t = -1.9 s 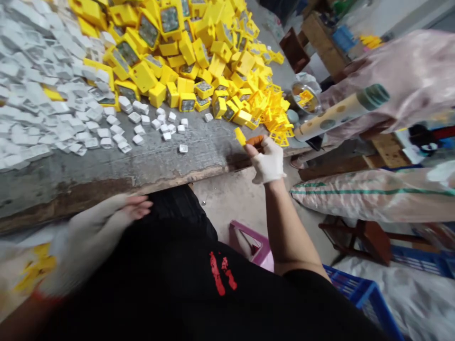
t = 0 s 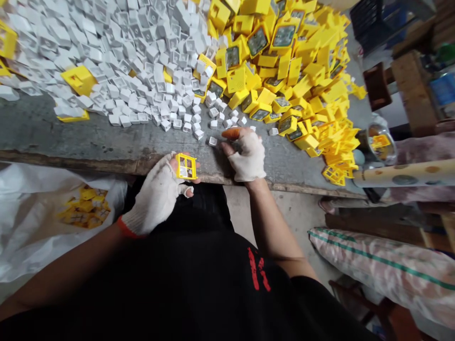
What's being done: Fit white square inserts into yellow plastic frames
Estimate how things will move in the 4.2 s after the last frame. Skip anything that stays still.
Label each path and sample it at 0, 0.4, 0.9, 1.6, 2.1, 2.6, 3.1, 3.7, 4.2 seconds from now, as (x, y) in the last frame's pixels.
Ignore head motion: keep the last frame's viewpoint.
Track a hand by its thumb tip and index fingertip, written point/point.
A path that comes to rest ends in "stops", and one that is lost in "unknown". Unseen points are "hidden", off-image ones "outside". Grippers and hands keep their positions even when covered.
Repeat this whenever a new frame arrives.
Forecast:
yellow four-slot frame: (186, 167) (185, 165) (189, 184) (175, 169) (180, 182) (163, 171) (188, 177) (191, 168) (199, 171)
white square insert: (183, 171) (182, 170) (186, 185) (170, 173) (177, 186) (156, 178) (187, 181) (189, 172) (194, 177)
white square insert: (213, 141) (213, 146) (192, 190) (179, 174) (174, 176) (167, 178) (180, 175) (196, 172) (203, 178)
white square insert: (200, 134) (200, 134) (200, 134) (198, 135) (186, 148) (169, 166) (180, 165) (194, 163) (203, 166)
white square insert: (196, 126) (196, 126) (196, 126) (196, 126) (196, 126) (186, 131) (184, 171) (187, 163) (195, 166)
yellow box housing: (236, 80) (236, 80) (236, 80) (236, 80) (236, 80) (236, 80) (236, 80) (229, 79) (228, 158)
left hand: (183, 153)/(185, 159) (178, 152)/(187, 156) (190, 169)/(193, 176) (167, 157)/(170, 160) (176, 171)/(174, 170) (153, 157)/(160, 164) (188, 172)/(181, 165) (191, 161)/(182, 158) (195, 161)/(198, 153)
right hand: (222, 145)/(216, 138) (211, 152)/(208, 149) (204, 192)/(190, 189) (198, 142)/(199, 136) (185, 181)/(177, 172) (182, 130)/(184, 133) (172, 168)/(180, 171) (219, 79)/(232, 65) (219, 174)/(219, 146)

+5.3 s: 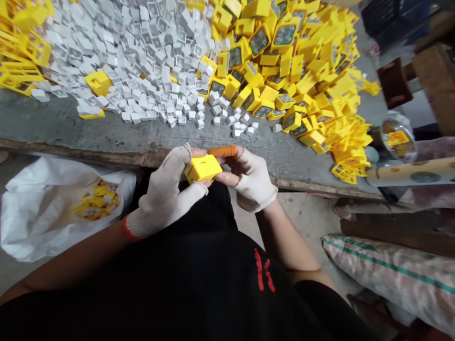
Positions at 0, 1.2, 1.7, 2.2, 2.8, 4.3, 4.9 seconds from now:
yellow four-slot frame: (344, 173) (344, 173) (346, 167) (293, 154) (216, 153) (219, 158) (222, 169)
white square insert: (277, 128) (277, 128) (277, 128) (277, 128) hidden (213, 170) (218, 180)

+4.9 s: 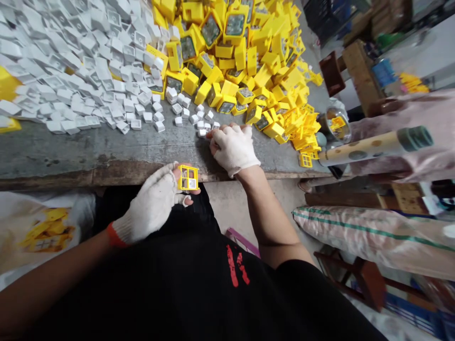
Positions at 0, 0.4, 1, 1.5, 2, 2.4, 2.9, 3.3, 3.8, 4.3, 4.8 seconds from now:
yellow four-slot frame: (188, 178) (184, 173) (186, 182) (183, 176) (181, 172) (179, 174) (179, 170) (176, 178) (177, 172) (180, 176) (181, 182)
white square insert: (193, 184) (188, 179) (189, 180) (190, 181) (190, 176) (185, 178) (184, 178) (183, 177) (182, 177) (184, 178) hidden
white square insert: (214, 135) (213, 140) (188, 175) (180, 169) (174, 168) (173, 169) (174, 167) (173, 168) (171, 168) (175, 171) hidden
white square insert: (202, 133) (202, 133) (202, 133) (202, 133) (193, 156) (182, 167) (181, 166) (180, 166) (179, 165) (184, 171) hidden
white square insert: (216, 124) (216, 124) (216, 124) (216, 124) (216, 124) (216, 124) (190, 171) (183, 174) (173, 178) (177, 182) hidden
yellow box housing: hidden hidden (253, 114) (253, 114) (253, 114) (253, 114) (253, 114) (253, 114) (227, 115) (230, 139) (192, 184)
left hand: (179, 168)/(181, 167) (173, 163)/(182, 167) (186, 173)/(185, 171) (174, 166)/(174, 169) (174, 164)/(171, 164) (172, 165)/(169, 164) (177, 163)/(175, 157) (173, 175)/(174, 166) (172, 163)/(168, 161) (178, 166)/(175, 164) (182, 173)/(182, 169)
right hand: (215, 146)/(208, 139) (220, 149)/(219, 138) (181, 182)/(187, 180) (189, 158)/(187, 152) (189, 159)/(192, 158) (209, 146)/(203, 141) (190, 165)/(190, 166) (173, 184)/(175, 178) (229, 121)/(226, 113) (227, 150)/(227, 127) (189, 206)/(181, 166)

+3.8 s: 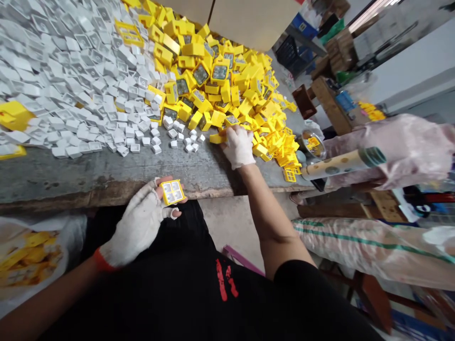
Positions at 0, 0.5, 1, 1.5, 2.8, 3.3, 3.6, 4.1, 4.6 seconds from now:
yellow four-slot frame: (173, 191) (176, 196) (175, 202) (173, 209) hidden hidden hidden hidden hidden
yellow box housing: (218, 138) (222, 158) (187, 203) (184, 209) hidden hidden hidden hidden hidden
yellow four-slot frame: (290, 175) (290, 175) (290, 175) (290, 175) (290, 175) (294, 170) (288, 171) (175, 202) (150, 182)
left hand: (169, 184)/(165, 182) (174, 186)/(172, 184) (178, 193)/(178, 189) (182, 204)/(181, 196) unknown
right hand: (220, 143)/(217, 136) (219, 168)/(218, 148) (184, 224)/(177, 186) (176, 221)/(174, 192) unknown

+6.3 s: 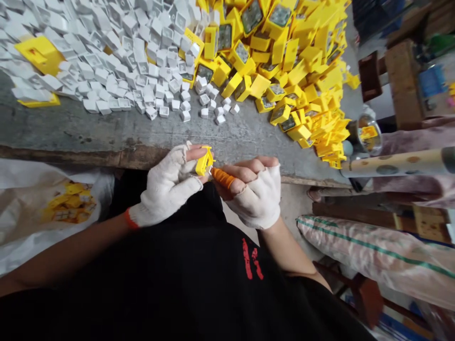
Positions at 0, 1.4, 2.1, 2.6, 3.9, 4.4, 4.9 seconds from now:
yellow four-slot frame: (204, 162) (204, 161) (207, 175) (202, 171) (189, 158) (192, 201) (192, 209)
white square insert: (210, 171) (199, 167) (202, 183) (198, 179) (184, 164) (190, 212) (188, 220)
white square insert: (235, 109) (222, 152) (214, 167) (214, 167) (230, 174) (230, 174) (224, 162)
white square insert: (220, 119) (220, 119) (220, 119) (220, 119) (209, 130) (197, 209) (195, 218)
left hand: (208, 178)/(204, 155) (196, 153)/(204, 149) (200, 171)/(208, 164) (198, 168)/(200, 160) (179, 150)/(187, 151) (194, 200)/(194, 187) (191, 203)/(194, 204)
right hand: (213, 180)/(211, 181) (215, 162)/(218, 157) (221, 173)/(212, 171) (228, 147)/(223, 140) (210, 137)/(206, 128) (204, 218)/(199, 206) (223, 166)/(222, 165)

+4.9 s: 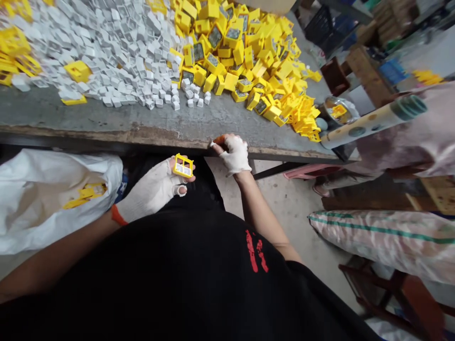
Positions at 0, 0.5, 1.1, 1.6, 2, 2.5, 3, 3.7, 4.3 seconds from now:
yellow four-slot frame: (183, 167) (190, 185) (179, 146) (170, 114) (178, 113) (195, 122) (189, 118) (179, 110) (182, 119)
white square insert: (179, 169) (186, 185) (173, 145) (166, 115) (174, 116) (193, 126) (189, 121) (177, 114) (180, 123)
white square insert: (213, 144) (190, 177) (178, 139) (168, 110) (175, 110) (193, 119) (188, 116) (175, 108) (179, 117)
white square insert: (186, 171) (192, 191) (179, 149) (173, 118) (182, 120) (199, 128) (193, 123) (184, 116) (187, 126)
white square insert: (200, 102) (200, 102) (200, 102) (200, 108) (204, 103) (205, 118) (196, 123) (182, 105) (185, 115)
yellow box housing: hidden hidden hidden hidden (247, 93) (247, 93) (247, 93) (230, 82) (226, 118)
left hand: (181, 158)/(184, 160) (190, 170)/(197, 178) (179, 127)/(189, 148) (168, 99)/(175, 115) (177, 104)/(181, 112) (195, 116)/(194, 118) (190, 112)/(190, 112) (175, 104)/(175, 108) (175, 113)/(175, 116)
right hand: (211, 147)/(211, 146) (196, 181)/(189, 179) (186, 132)/(175, 142) (200, 110)/(199, 110) (201, 106)/(205, 109) (200, 123)/(202, 124) (198, 126)/(195, 126) (228, 90)/(228, 82) (228, 120)/(227, 112)

